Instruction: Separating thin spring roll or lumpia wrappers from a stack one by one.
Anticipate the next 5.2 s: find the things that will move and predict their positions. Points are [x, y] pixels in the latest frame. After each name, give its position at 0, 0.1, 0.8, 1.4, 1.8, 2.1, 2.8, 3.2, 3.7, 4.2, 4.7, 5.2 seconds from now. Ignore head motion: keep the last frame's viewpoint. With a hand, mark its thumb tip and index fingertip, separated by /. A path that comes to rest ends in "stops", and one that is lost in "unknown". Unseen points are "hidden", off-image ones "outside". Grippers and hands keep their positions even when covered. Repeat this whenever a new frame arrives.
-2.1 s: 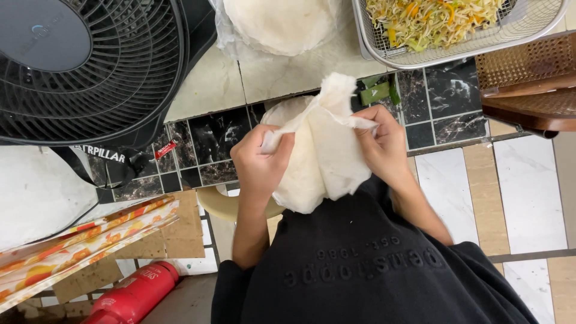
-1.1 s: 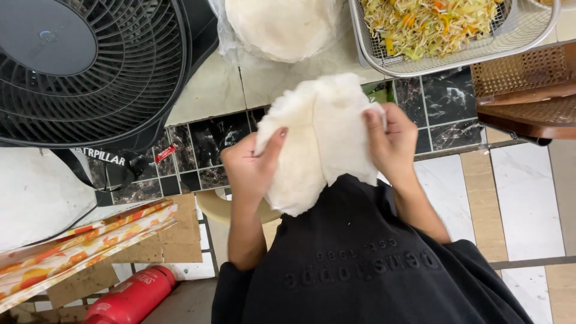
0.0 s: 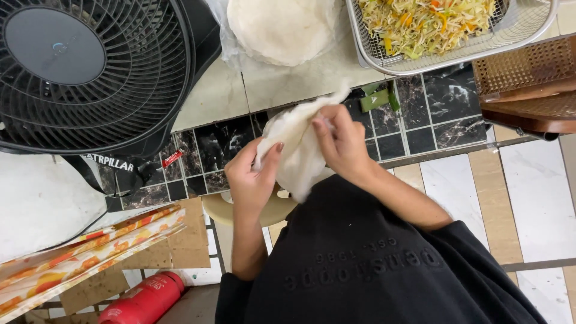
bunch of stuck-together round lumpia wrappers: [290, 142] [295, 131] [292, 157] [295, 166] [289, 164] [288, 166] [287, 169] [288, 178] [280, 172] [283, 174] [279, 164] [265, 149]
thin white lumpia wrapper: [311, 148] [313, 122] [350, 152] [318, 142] [326, 146] [339, 152] [330, 161] [321, 157] [336, 158] [324, 154] [309, 159] [311, 173]
left hand: [278, 146]/[274, 142] [297, 142]/[283, 126] [267, 146]/[266, 153] [294, 162]/[289, 167] [272, 164]/[270, 172] [257, 161]/[257, 167] [270, 176]/[266, 182] [275, 179]/[269, 183] [239, 164]/[227, 204] [259, 186]/[251, 179] [270, 169]/[259, 174] [254, 138]/[242, 141]
right hand: [318, 122]/[320, 120] [307, 134]/[308, 134] [375, 108]/[370, 118] [328, 143]/[324, 103] [324, 120]/[324, 125] [344, 120]/[344, 130] [339, 132]/[336, 137] [312, 141]/[319, 148] [335, 144]/[343, 154] [320, 163]/[325, 149] [304, 187]/[299, 160] [303, 173]/[287, 172]

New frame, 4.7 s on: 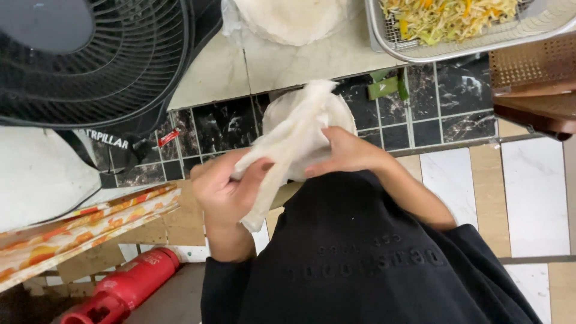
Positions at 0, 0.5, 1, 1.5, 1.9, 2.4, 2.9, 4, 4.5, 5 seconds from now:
bunch of stuck-together round lumpia wrappers: [284, 148] [269, 132] [277, 127] [276, 134] [274, 132] [276, 137] [281, 147] [254, 163] [229, 181] [238, 162]
thin white lumpia wrapper: [313, 144] [314, 160] [305, 156] [316, 144] [319, 143] [329, 135] [361, 154] [398, 117] [350, 88] [307, 25]
left hand: [273, 153]/[261, 158] [258, 119]/[245, 121] [267, 111]/[244, 115] [278, 98]/[247, 110] [274, 98]/[255, 93] [267, 102]/[247, 104] [244, 118]/[227, 117] [218, 160]/[213, 158] [213, 188]/[206, 176] [231, 170]/[226, 166]
right hand: [307, 174]/[302, 145] [306, 159]/[289, 157] [304, 156]/[287, 144] [295, 176]/[327, 163] [313, 144]/[319, 151] [302, 160]/[343, 159] [356, 170]/[367, 176] [399, 120]/[398, 126] [344, 94]/[386, 90] [288, 37]/[292, 46]

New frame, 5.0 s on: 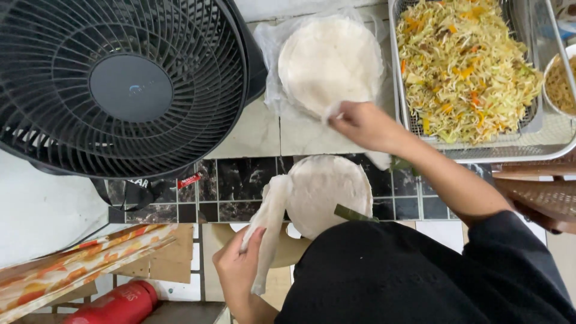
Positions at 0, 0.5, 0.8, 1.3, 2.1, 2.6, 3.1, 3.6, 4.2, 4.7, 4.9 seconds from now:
bunch of stuck-together round lumpia wrappers: [268, 225] [258, 213] [265, 211] [275, 209] [275, 212] [277, 217] [281, 223] [291, 236] [286, 211] [262, 189] [274, 178]
thin white lumpia wrapper: [351, 121] [322, 62] [322, 61] [326, 65] [328, 66] [329, 77] stops
left hand: [261, 232]/[256, 226] [252, 223]/[248, 218] [253, 216]/[248, 215] [265, 217]/[259, 213] [268, 217]/[265, 216] [268, 220]/[267, 218] [273, 224]/[272, 221] [280, 245]/[276, 239] [262, 216]/[262, 215] [232, 185]/[249, 191] [217, 179]/[241, 167]
right hand: [329, 122]/[328, 127] [329, 33]/[335, 35] [348, 37]/[352, 44] [315, 46]/[324, 49] [320, 15]/outside [374, 10]/[370, 7] [343, 38]/[336, 30] [341, 95]/[343, 92] [329, 116]/[327, 111] [319, 181]/[304, 171] [318, 200]/[308, 183]

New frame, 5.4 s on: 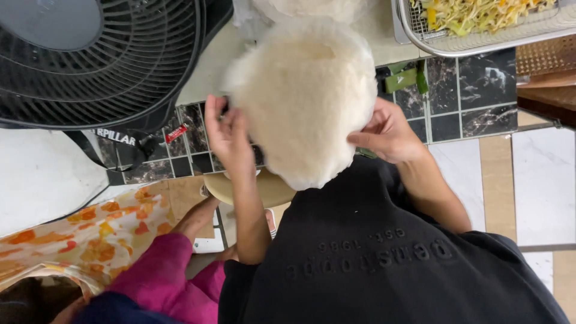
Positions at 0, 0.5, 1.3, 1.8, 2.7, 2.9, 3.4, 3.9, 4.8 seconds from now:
bunch of stuck-together round lumpia wrappers: [304, 103] [341, 115] [342, 119] [339, 121] [347, 119] [342, 128] [343, 136] [345, 133] [340, 141]
thin white lumpia wrapper: hidden hidden hidden [322, 145] [334, 128] [322, 132] [321, 137] [323, 124] [322, 129]
left hand: [242, 113]/[207, 99] [327, 146]/[322, 118] [328, 144]/[328, 141] [343, 142]/[326, 117] [323, 121]/[323, 121] [304, 124]/[306, 124] [333, 109]/[329, 109] [350, 133]/[348, 130] [338, 109]/[335, 104]
right hand: [346, 141]/[344, 110] [345, 130]/[336, 100] [328, 143]/[332, 150] [333, 145]/[338, 153] [360, 127]/[370, 151] [357, 134]/[364, 158] [361, 142]/[362, 158] [363, 132]/[374, 119] [353, 133]/[349, 133]

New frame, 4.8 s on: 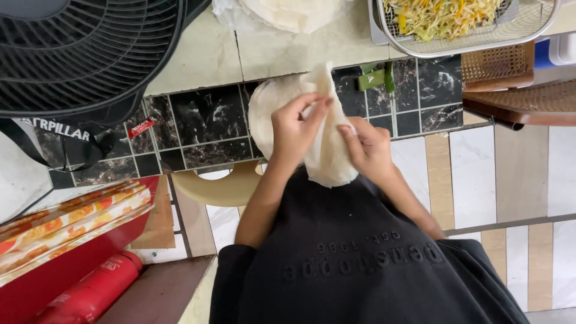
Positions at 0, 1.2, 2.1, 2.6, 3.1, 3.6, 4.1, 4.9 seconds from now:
bunch of stuck-together round lumpia wrappers: [331, 133] [337, 135] [353, 127] [327, 119] [347, 140] [364, 146] [368, 146] [333, 89]
thin white lumpia wrapper: [315, 121] [302, 128] [299, 122] [296, 125] [319, 120] [314, 136] [303, 138] hidden
left hand: [331, 102]/[327, 98] [295, 104]/[303, 105] [263, 88]/[270, 90] [332, 142]/[326, 143] [326, 109]/[323, 110] [337, 140]/[316, 116] [310, 118]/[296, 119] [305, 102]/[284, 95]
right hand: [342, 126]/[338, 127] [338, 120]/[343, 131] [394, 118]/[390, 130] [356, 113]/[354, 112] [355, 117]/[356, 124] [378, 120]/[379, 132] [395, 123]/[397, 136] [389, 115]/[405, 100]

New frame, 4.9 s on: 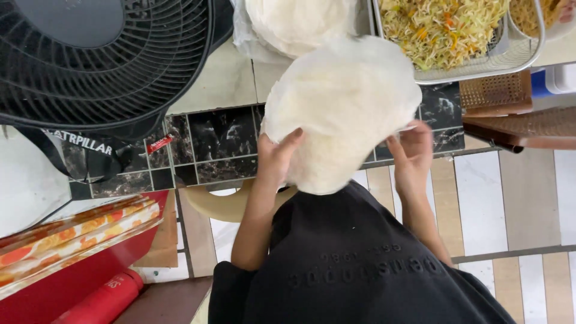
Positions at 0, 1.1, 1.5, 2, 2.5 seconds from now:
bunch of stuck-together round lumpia wrappers: [337, 112] [294, 153] [261, 155] [236, 161] [228, 183]
thin white lumpia wrapper: hidden [331, 145] [341, 139] [359, 147] [374, 104]
left hand: [312, 123]/[292, 118] [271, 144]/[275, 148] [210, 155]/[219, 160] [165, 168]/[181, 176] [187, 177]/[200, 203]
right hand: [389, 137]/[403, 124] [335, 119]/[332, 128] [382, 106]/[373, 121] [419, 105]/[412, 124] [371, 96]/[365, 79]

